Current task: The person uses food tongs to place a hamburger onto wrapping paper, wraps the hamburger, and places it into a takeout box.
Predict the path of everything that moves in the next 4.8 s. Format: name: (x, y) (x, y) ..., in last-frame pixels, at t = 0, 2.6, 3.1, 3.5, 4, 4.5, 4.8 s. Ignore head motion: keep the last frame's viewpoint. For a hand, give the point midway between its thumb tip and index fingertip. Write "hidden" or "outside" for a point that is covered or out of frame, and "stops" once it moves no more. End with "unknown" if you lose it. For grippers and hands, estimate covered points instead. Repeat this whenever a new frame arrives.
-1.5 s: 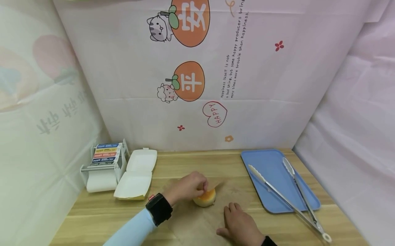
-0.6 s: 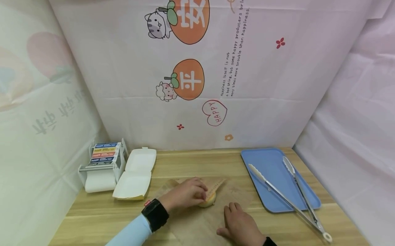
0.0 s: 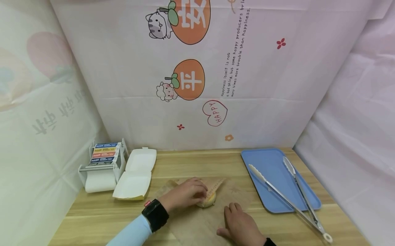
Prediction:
brown wrapping paper: (207, 210) (209, 211) (208, 210) (208, 210) (204, 203) (201, 198) (202, 196)
left hand: (208, 199) (208, 196) (208, 196) (207, 196) (207, 197) (207, 194) (202, 184)
right hand: (225, 224) outside unknown

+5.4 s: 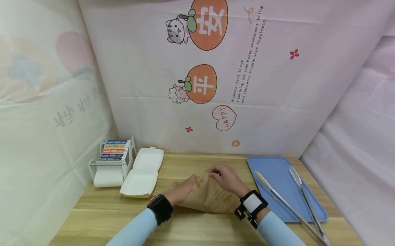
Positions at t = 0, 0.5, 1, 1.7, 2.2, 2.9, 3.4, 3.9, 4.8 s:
left hand: (208, 181) (208, 180) (206, 186) (208, 189) (211, 198) (213, 203) stops
right hand: (212, 175) (211, 176) (210, 176) (211, 176) (212, 176) (212, 176) (211, 178) (210, 180) (211, 184)

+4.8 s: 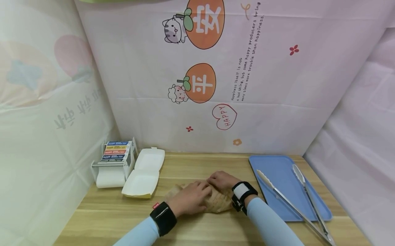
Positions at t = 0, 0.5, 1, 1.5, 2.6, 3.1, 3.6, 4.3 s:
right hand: (212, 183) (212, 184) (214, 184) (213, 185) (222, 199) stops

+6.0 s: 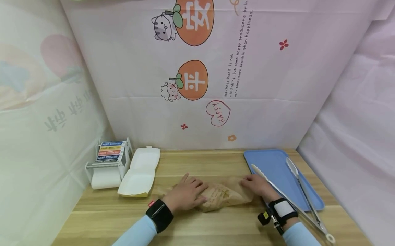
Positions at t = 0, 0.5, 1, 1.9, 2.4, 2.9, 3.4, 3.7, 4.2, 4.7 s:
brown wrapping paper: (215, 196) (214, 196) (213, 195) (200, 194) (203, 197) stops
left hand: (211, 191) (211, 191) (211, 192) (206, 190) (205, 199) (203, 201) (203, 199) (201, 201) (203, 200) (206, 198)
right hand: (247, 184) (242, 184) (236, 179) (207, 189) (210, 185) (212, 191) (211, 193) (212, 192) (212, 194) (210, 197)

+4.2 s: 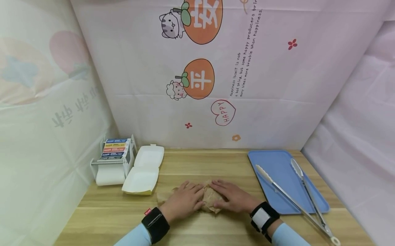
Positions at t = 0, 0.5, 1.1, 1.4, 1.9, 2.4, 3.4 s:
brown wrapping paper: (209, 196) (208, 197) (206, 204) (206, 205) stops
left hand: (207, 199) (210, 197) (210, 203) (209, 203) (206, 203) (207, 201) (205, 229)

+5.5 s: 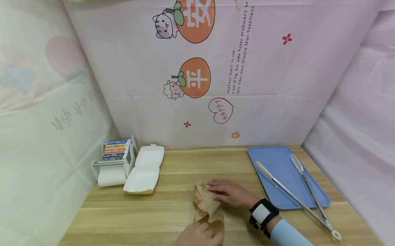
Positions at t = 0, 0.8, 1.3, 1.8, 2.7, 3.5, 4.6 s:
right hand: (214, 192) (217, 194) (219, 189) (220, 193) (223, 191) (224, 190) (220, 191)

